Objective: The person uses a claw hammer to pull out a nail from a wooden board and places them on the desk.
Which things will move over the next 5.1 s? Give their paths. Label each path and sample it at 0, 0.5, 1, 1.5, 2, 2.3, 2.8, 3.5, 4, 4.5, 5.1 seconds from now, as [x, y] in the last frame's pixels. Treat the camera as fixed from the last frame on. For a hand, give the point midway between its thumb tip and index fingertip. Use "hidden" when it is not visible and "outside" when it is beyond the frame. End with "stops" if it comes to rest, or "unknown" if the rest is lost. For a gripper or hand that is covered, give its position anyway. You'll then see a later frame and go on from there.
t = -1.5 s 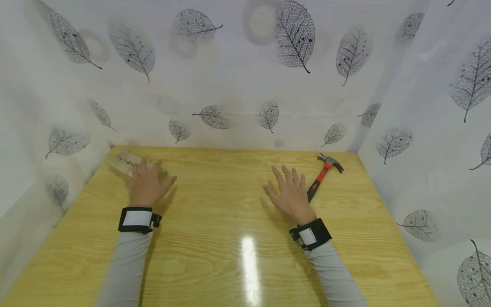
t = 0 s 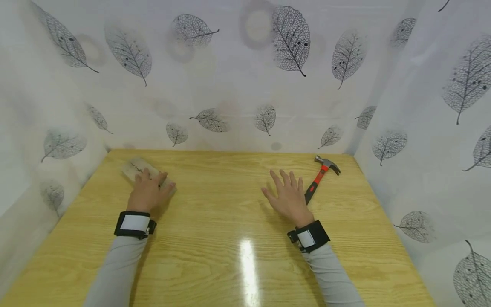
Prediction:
wooden board: [146, 176] [176, 182] [209, 185] [233, 188] [237, 188] stops
left hand: [169, 179] [197, 190] [230, 196] [252, 201] [253, 198] [244, 185] [219, 169] [198, 164] [190, 163] stops

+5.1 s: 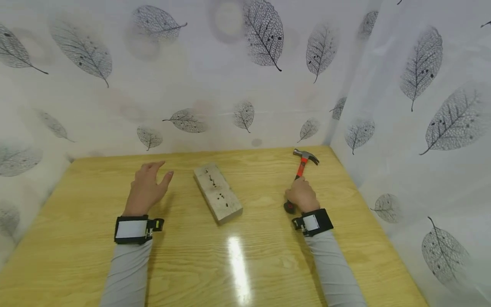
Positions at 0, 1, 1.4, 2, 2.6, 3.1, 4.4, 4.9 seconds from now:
red and black claw hammer: [299, 175] [312, 170] [301, 169] [278, 167] [251, 174] [227, 186] [219, 180] [219, 175]
left hand: [167, 167] [166, 168] [167, 167] [182, 165] [212, 171] [234, 186] [214, 189] [214, 188]
right hand: [293, 188] [318, 187] [309, 185] [289, 184] [267, 189] [247, 198] [255, 161] [266, 151]

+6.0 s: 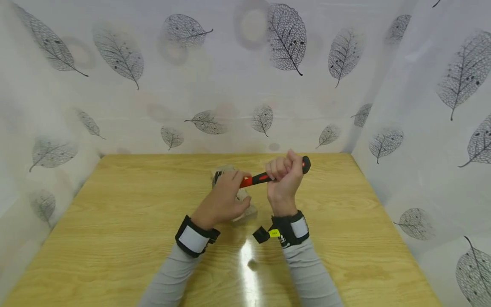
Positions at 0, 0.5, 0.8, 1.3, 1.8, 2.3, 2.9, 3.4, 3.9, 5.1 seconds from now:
red and black claw hammer: [259, 179] [274, 177] [270, 179] [252, 172] [240, 163] [234, 161] [233, 158] [231, 158] [229, 157] [251, 171]
left hand: [249, 187] [213, 168] [216, 179] [216, 182] stops
right hand: [290, 161] [306, 157] [296, 157] [264, 141] [237, 126] [222, 125] [219, 122] [217, 121] [217, 118] [257, 143]

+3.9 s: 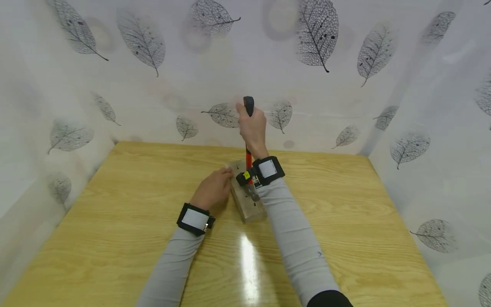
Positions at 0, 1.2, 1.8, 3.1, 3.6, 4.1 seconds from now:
red and black claw hammer: [249, 153] [274, 170] [289, 176] [293, 179] [291, 181] [289, 181]
small metal nail: hidden hidden [254, 179] [237, 169] [175, 187] [172, 188]
left hand: [232, 178] [232, 178] [233, 178] [236, 171] [175, 191] [170, 191]
right hand: [239, 112] [283, 141] [307, 154] [309, 158] [306, 157] [301, 157]

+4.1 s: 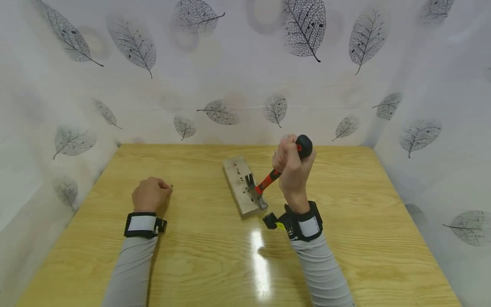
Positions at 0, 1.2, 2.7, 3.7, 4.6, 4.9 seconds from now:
red and black claw hammer: [275, 174] [254, 164] [233, 145] [241, 150] [259, 165] [264, 165]
left hand: [169, 190] [224, 172] stops
right hand: [286, 149] [259, 131] [218, 108] [235, 112] [273, 144] [283, 144]

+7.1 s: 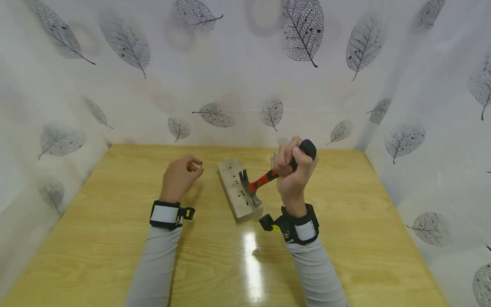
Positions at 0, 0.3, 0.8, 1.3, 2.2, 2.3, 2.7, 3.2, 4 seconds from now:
red and black claw hammer: [272, 175] [270, 175] [270, 175] [271, 176] [267, 175] [265, 175] [263, 175] [251, 165] [236, 147]
small metal nail: [201, 165] [178, 176] [170, 184] [171, 186] [169, 188] stops
left hand: [202, 166] [176, 178] [167, 188] [168, 189] [184, 169] [198, 166] [222, 172] stops
right hand: [292, 156] [290, 156] [289, 156] [292, 155] [286, 155] [285, 155] [282, 155] [262, 140] [228, 107]

